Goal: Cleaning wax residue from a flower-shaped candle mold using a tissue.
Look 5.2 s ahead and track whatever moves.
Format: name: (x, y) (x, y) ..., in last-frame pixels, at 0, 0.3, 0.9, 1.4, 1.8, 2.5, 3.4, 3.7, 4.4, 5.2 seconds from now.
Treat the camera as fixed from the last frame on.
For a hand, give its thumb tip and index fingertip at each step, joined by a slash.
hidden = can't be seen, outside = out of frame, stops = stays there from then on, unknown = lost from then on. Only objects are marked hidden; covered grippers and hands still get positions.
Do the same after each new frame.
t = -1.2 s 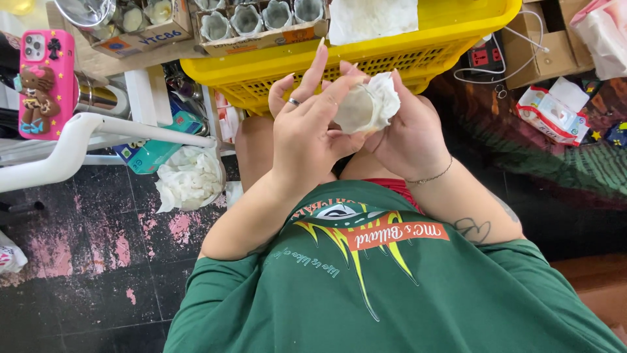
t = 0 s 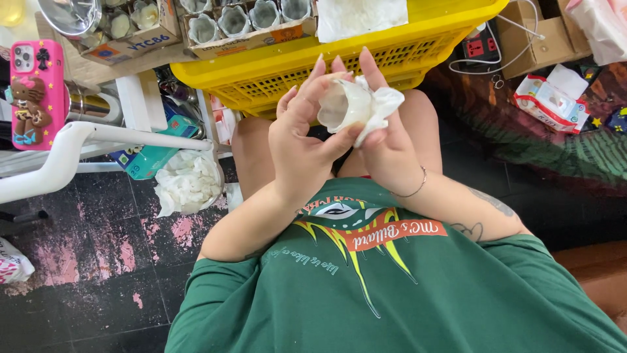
translucent flower-shaped candle mold: (344, 106) (355, 114) (348, 113) (348, 110) (350, 119) (336, 122) (334, 124) (335, 123) (317, 131) (320, 130)
crumpled white tissue: (382, 109) (387, 128) (389, 99) (378, 101) (390, 101) (409, 144) (366, 174) (418, 151) outside (380, 18)
left hand: (360, 126)/(341, 81) (362, 137)/(348, 85) (361, 139)/(347, 89) (361, 136)/(345, 91) (366, 143)/(338, 90) (346, 123)/(329, 101) (346, 128)/(326, 97) (346, 127)/(327, 96) (330, 138)/(308, 112) (335, 135)/(310, 111)
right hand: (382, 120)/(364, 54) (356, 121)/(373, 72) (402, 103)/(360, 64) (386, 84)/(345, 80) (387, 93)/(354, 73) (410, 128)/(393, 158) (355, 164)/(368, 163) (404, 144)/(392, 164) outside (379, 27)/(385, 13)

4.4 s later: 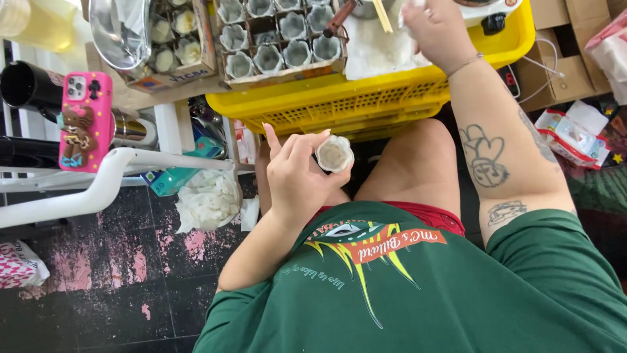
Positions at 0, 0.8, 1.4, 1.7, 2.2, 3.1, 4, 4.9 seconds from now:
translucent flower-shaped candle mold: (334, 154) (337, 153) (335, 153) (336, 153) (339, 155) (346, 154) (352, 152) (353, 142)
crumpled white tissue: (409, 14) (393, 44) (408, 42) (415, 41) (429, 39) (402, 211) (426, 186) (388, 196)
left hand: (346, 160)/(326, 137) (350, 158)/(328, 135) (349, 159)/(327, 135) (350, 158)/(327, 134) (355, 161)/(331, 136) (355, 154)/(333, 144) (363, 165)/(345, 132) (364, 162)/(355, 117)
right hand: (407, 11)/(408, 18) (393, 52)/(399, 39) (393, 42)/(402, 37) (405, 46)/(410, 48) (432, 21)/(426, 41) (394, 207)/(395, 227) (412, 186)/(407, 200) (380, 190)/(390, 193)

